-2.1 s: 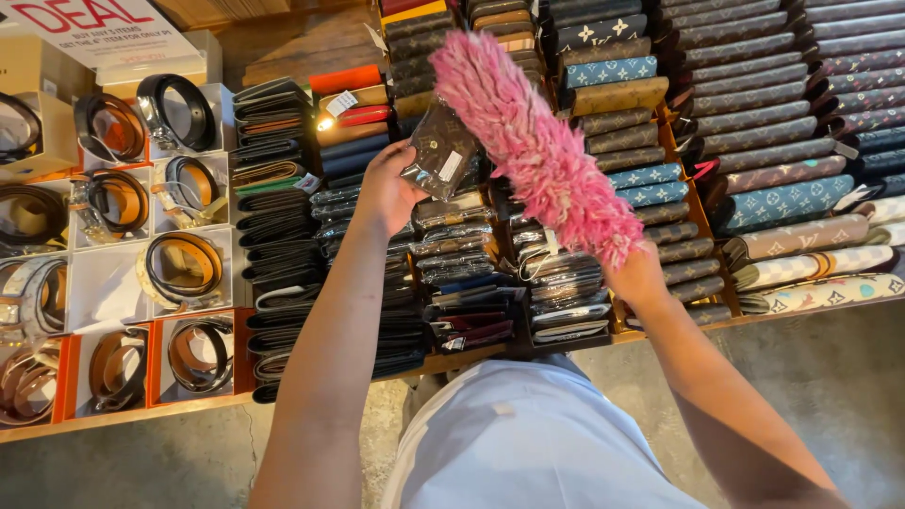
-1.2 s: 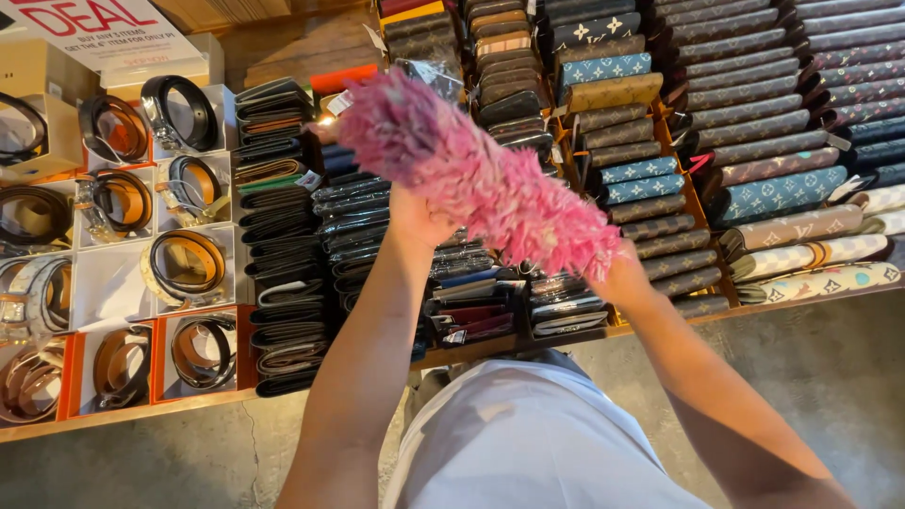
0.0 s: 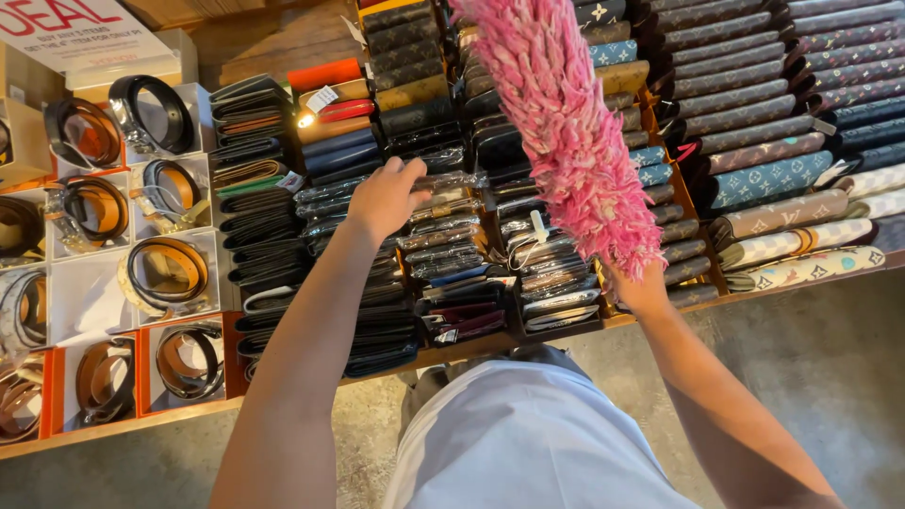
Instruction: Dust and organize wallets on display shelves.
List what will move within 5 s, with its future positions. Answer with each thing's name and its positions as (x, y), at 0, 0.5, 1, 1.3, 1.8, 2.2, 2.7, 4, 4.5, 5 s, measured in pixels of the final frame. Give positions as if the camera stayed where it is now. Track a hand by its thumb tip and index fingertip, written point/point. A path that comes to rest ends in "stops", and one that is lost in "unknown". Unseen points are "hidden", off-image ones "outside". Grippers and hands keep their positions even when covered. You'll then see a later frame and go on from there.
pink fluffy duster: (566, 124) (555, 133) (555, 135) (557, 136) (554, 137) (544, 141) (534, 154) (472, 193) (471, 192) (554, 134)
tan wallet in plastic wrap: (444, 185) (444, 185) (444, 185) (444, 185) (444, 185) (448, 188) (449, 175) (421, 101) (428, 98) (427, 163)
left hand: (430, 194)/(419, 174) (432, 203)/(427, 180) (443, 209)/(433, 189) (426, 190)/(429, 181) (440, 200)/(446, 195) (433, 217)/(440, 209) (427, 180)/(427, 165) (411, 148)/(429, 136) (411, 146)/(431, 138) (387, 159)/(405, 151)
right hand: (602, 251)/(604, 254) (597, 258)/(598, 251) (599, 262)/(600, 256) (599, 263)/(601, 262) (596, 263)/(599, 265) (593, 268)/(596, 268) (592, 272)/(594, 262) (571, 284)/(567, 267) (577, 268)/(569, 247) (599, 253)/(601, 247)

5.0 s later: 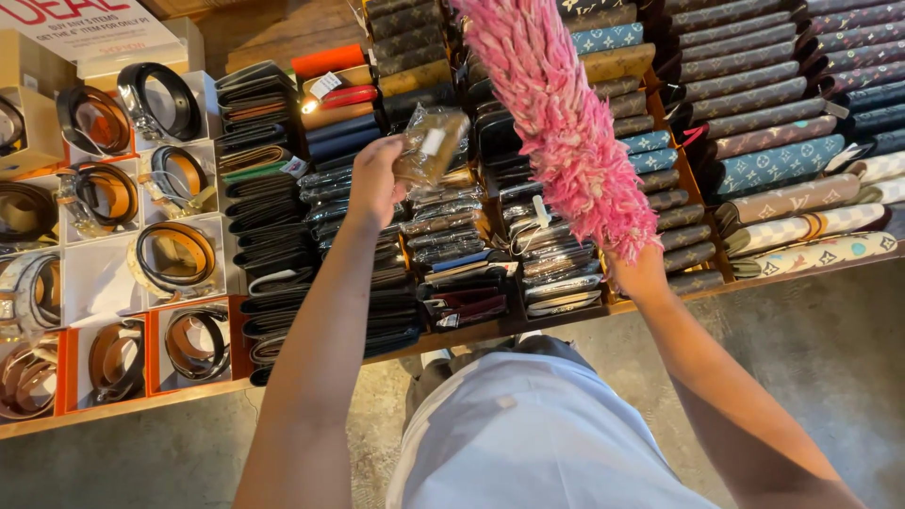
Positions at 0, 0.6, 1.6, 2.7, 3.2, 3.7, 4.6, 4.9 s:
pink fluffy duster: (560, 119) (544, 126) (536, 123) (555, 126) (551, 125) (555, 121) (547, 124) (547, 124)
tan wallet in plastic wrap: (431, 146) (449, 168) (454, 174) (456, 171) (452, 165) stops
left hand: (392, 142)/(410, 135) (425, 176)/(434, 160) (443, 185)/(443, 168) (430, 191)/(437, 177) (433, 188)/(432, 175) (432, 182)/(448, 166) (456, 205)/(457, 197) (452, 204)/(449, 199)
right hand: (603, 239)/(605, 233) (597, 250)/(596, 243) (586, 249)/(588, 250) stops

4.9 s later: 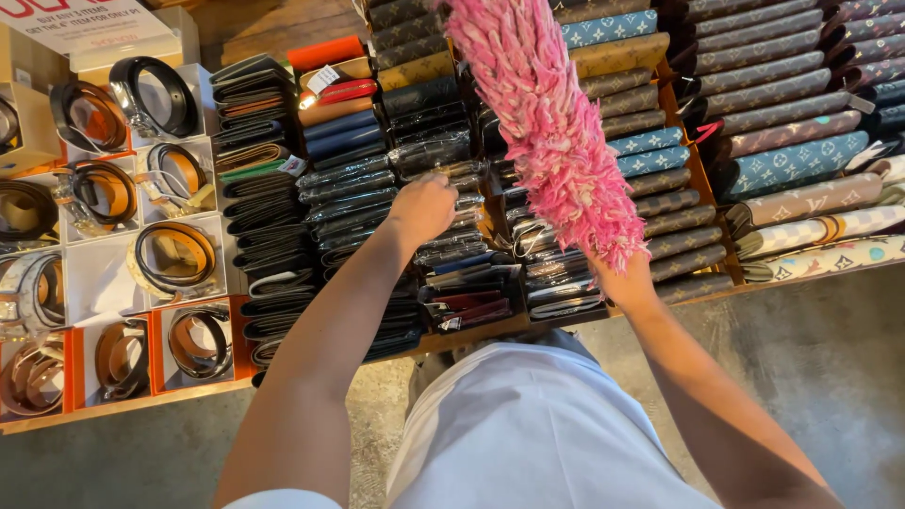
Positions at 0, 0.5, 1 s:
pink fluffy duster: (549, 124) (548, 133) (532, 167)
black wallet in plastic wrap: (460, 185) (454, 180) (434, 156)
left hand: (451, 208)/(448, 202) (433, 202)/(437, 197) (426, 164)/(424, 152)
right hand: (586, 250)/(590, 253) (590, 259)/(593, 257) (590, 274)/(593, 259)

